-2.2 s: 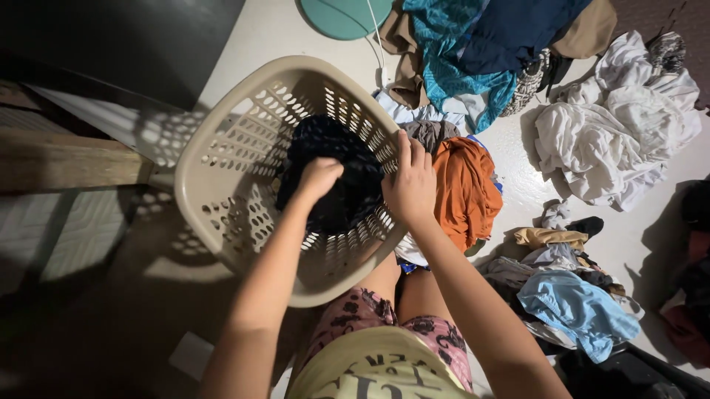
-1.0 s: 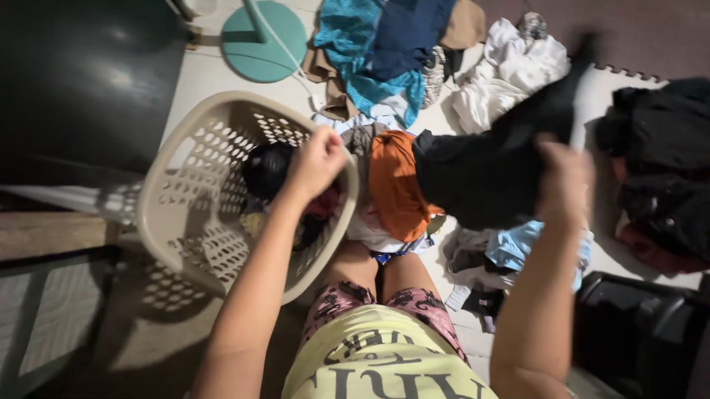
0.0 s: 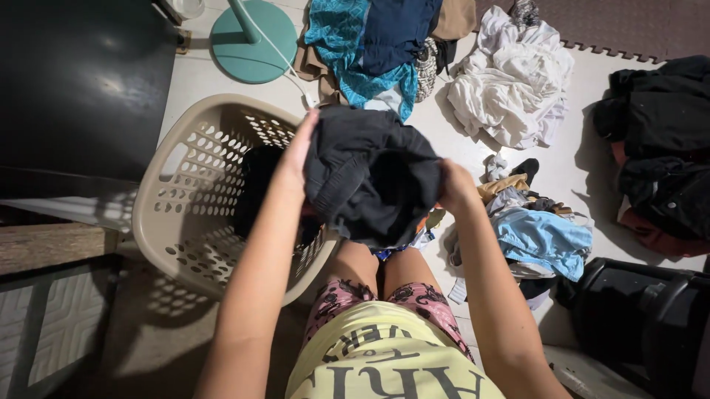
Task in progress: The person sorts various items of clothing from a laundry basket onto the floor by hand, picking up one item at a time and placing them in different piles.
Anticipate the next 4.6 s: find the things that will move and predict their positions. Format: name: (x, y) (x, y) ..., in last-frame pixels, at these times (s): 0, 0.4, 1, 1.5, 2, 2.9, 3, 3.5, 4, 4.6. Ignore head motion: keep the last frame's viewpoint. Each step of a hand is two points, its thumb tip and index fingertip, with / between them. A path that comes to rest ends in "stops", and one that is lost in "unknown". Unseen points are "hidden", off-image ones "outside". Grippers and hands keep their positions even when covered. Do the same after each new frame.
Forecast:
black shorts: (372, 175) (417, 172) (396, 105) (387, 8) (385, 22) stops
bunch of maroon and black garments: (305, 201) (305, 201) (305, 201) (305, 201) (305, 201) (310, 197) (309, 195) (378, 129) (609, 224) (567, 253)
left hand: (313, 111)/(344, 121) (360, 175)/(352, 139) (350, 133)/(343, 114) (276, 174)/(270, 171) (270, 212)/(267, 210) (318, 212)/(309, 199) (312, 199)/(308, 195) (375, 114)/(367, 97) (509, 245)/(522, 209) (323, 143)/(324, 137)
right hand: (441, 165)/(428, 166) (474, 135)/(486, 119) (453, 34)/(451, 42) (346, 74)/(348, 41) (324, 166)/(322, 128) (328, 165)/(323, 125) (328, 164)/(324, 124) (350, 167)/(360, 135) (590, 216)/(595, 223) (403, 178)/(405, 162)

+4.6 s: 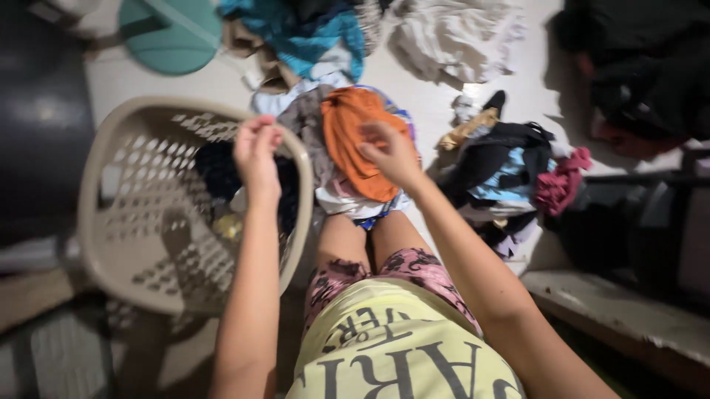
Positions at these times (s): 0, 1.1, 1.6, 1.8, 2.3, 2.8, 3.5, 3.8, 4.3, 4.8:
navy blue shirt: (224, 172) (240, 169) (251, 94) (316, 102) (327, 125) (431, 77) (372, 185) stops
white garment with yellow print: (244, 186) (244, 186) (244, 186) (244, 186) (244, 186) (244, 186) (244, 186) (245, 168) (206, 148) (221, 104)
left hand: (268, 127)/(268, 120) (218, 139)/(210, 134) (199, 112)/(131, 7) (294, 160)/(229, 78) (236, 68)/(249, 65) (283, 65)/(283, 36) (262, 183)/(262, 182) (278, 182)/(246, 183) (238, 156)/(228, 155) (278, 175)/(227, 114)
right hand: (362, 147)/(362, 128) (288, 180)/(276, 152) (290, 135)/(284, 107) (380, 74)/(353, 77) (436, 97)/(442, 84) (580, 7)/outside (340, 175)/(339, 163) (354, 192)/(351, 185) (308, 149)/(306, 135) (310, 83)/(305, 67)

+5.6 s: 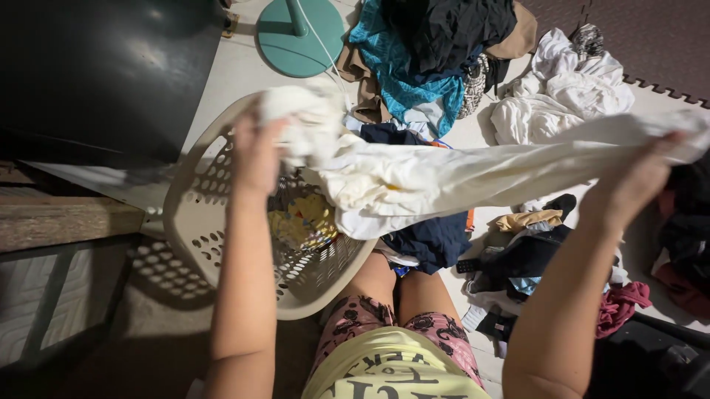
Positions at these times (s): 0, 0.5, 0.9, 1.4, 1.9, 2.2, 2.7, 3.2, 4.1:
white garment with yellow print: (433, 177) (415, 180) (415, 176) (393, 171) (547, 112) (623, 73) (562, 85) stops
yellow patterned garment: (302, 224) (302, 224) (302, 224) (302, 224) (302, 224) (302, 224) (302, 224) (304, 222) (312, 152)
left hand: (284, 117)/(288, 98) (454, 182)/(449, 144) (359, 178)/(352, 153) (382, 164)/(377, 139) (620, 137)/(623, 45) (532, 112)/(536, 66) (322, 118)/(321, 110) (309, 201)/(308, 201) (276, 142)/(284, 139)
right hand: (677, 143)/(644, 127) (484, 158)/(482, 134) (505, 171)/(509, 137) (435, 188)/(463, 143) (705, 106)/outside outside (392, 143)/(396, 120) (358, 176)/(354, 156) (342, 191)/(345, 153)

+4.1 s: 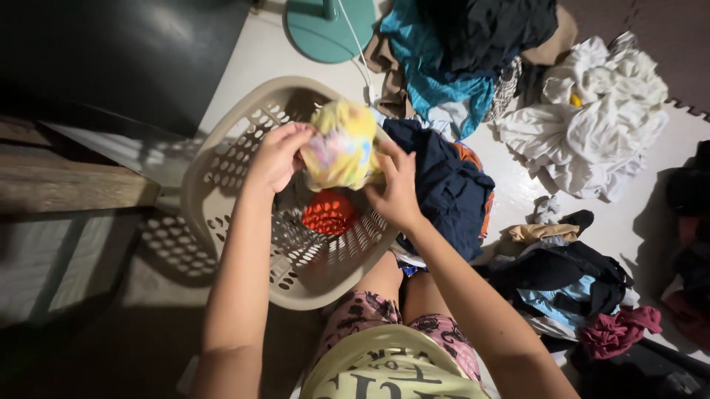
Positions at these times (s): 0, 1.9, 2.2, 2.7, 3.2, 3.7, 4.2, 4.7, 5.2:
yellow patterned garment: (339, 146) (495, 40) (479, 45) stops
bright red-orange garment: (328, 214) (328, 214) (328, 214) (331, 209) (348, 182) (545, 222) (608, 302) stops
left hand: (307, 134)/(315, 132) (325, 149)/(328, 145) (314, 177)/(311, 170) (318, 204)/(319, 205) (353, 180)/(358, 178) (546, 268)/(548, 216) (540, 275)/(548, 244) (336, 175)/(334, 177) (322, 204)/(287, 184)
right hand: (368, 188)/(375, 151) (543, 27)/outside (364, 153)/(359, 135) (346, 164)/(350, 139) (346, 180)/(339, 145) (581, 211)/(598, 199) (596, 226)/(618, 218) (353, 183)/(353, 173) (338, 195)/(341, 183)

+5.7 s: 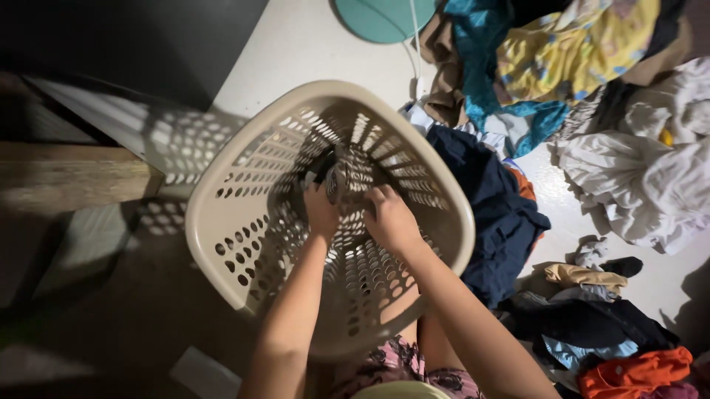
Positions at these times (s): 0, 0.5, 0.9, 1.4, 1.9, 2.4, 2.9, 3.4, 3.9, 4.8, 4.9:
beige plastic laundry basket: (330, 216) (330, 216) (330, 216) (330, 216) (330, 216) (330, 216) (330, 216) (330, 216) (330, 216) (344, 226) (336, 223)
grey striped garment: (325, 175) (436, 220) outside outside (618, 394) (618, 394) (618, 394) (544, 292) (681, 367) outside outside
beige shorts: (351, 186) (383, 247) (585, 335) outside (561, 276) (651, 252) (686, 99) stops
left hand: (339, 198)/(327, 184) (369, 220)/(382, 207) (633, 326)/(669, 331) outside (571, 199)/(573, 196) (656, 294)/(680, 253) (556, 205)/(562, 189) (537, 282)/(538, 272) (537, 288)/(539, 278) (415, 302)/(420, 266) (415, 294)/(421, 253)
right hand: (366, 214)/(368, 195) (473, 217)/(467, 216) outside outside (640, 345)/(645, 323) outside outside (502, 294)/(499, 289) outside (442, 253)/(457, 225) (437, 238)/(452, 212)

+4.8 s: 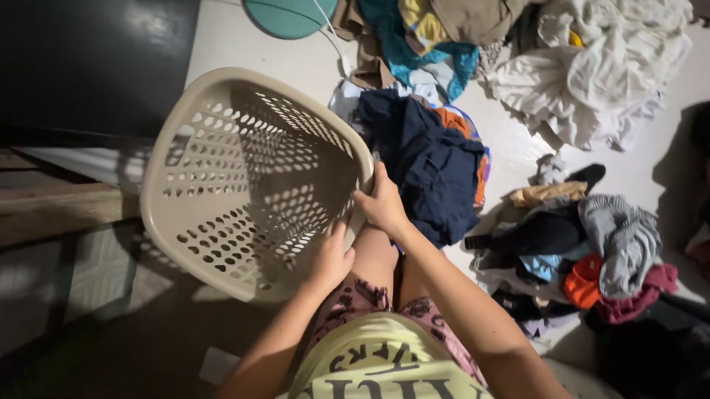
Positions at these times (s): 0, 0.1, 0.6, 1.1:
beige plastic laundry basket: (257, 185) (248, 184) (249, 183) (236, 176)
left hand: (350, 245)/(346, 212) (347, 238)/(342, 199) (349, 224)/(346, 194) (353, 170)/(332, 144)
right hand: (352, 192)/(364, 166) (347, 180)/(357, 156) (352, 177)/(363, 149) (414, 167)/(414, 140)

